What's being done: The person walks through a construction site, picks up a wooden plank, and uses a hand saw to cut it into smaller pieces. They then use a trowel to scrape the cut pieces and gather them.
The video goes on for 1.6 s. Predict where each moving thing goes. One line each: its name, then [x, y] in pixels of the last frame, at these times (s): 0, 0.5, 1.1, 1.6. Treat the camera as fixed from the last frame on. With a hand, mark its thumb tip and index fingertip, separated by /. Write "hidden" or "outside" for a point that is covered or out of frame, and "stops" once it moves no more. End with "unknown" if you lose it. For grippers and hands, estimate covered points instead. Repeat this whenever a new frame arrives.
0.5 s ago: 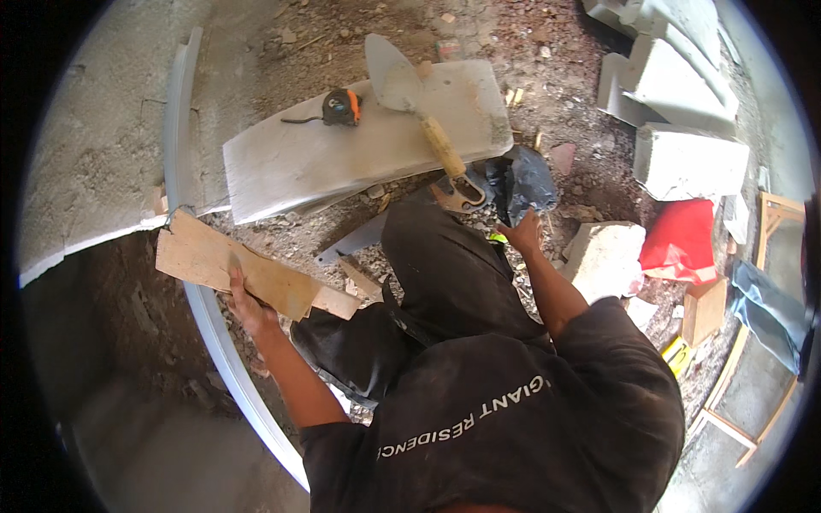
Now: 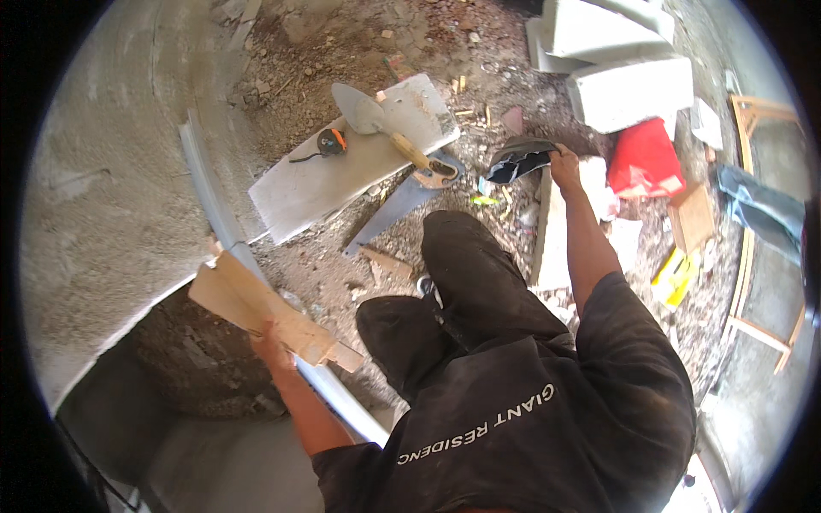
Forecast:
bunch of short wooden planks: [268, 312] [317, 363] [400, 378] [543, 385]
small black plastic bag: [520, 162] [577, 324] [522, 446] [519, 454]
left hand: [271, 316]/[259, 307] [326, 378]/[313, 352] [404, 394]/[403, 372] [530, 403]/[525, 381]
right hand: [553, 154]/[552, 150] [587, 355]/[587, 352] [528, 463]/[525, 460] [514, 469]/[511, 465]

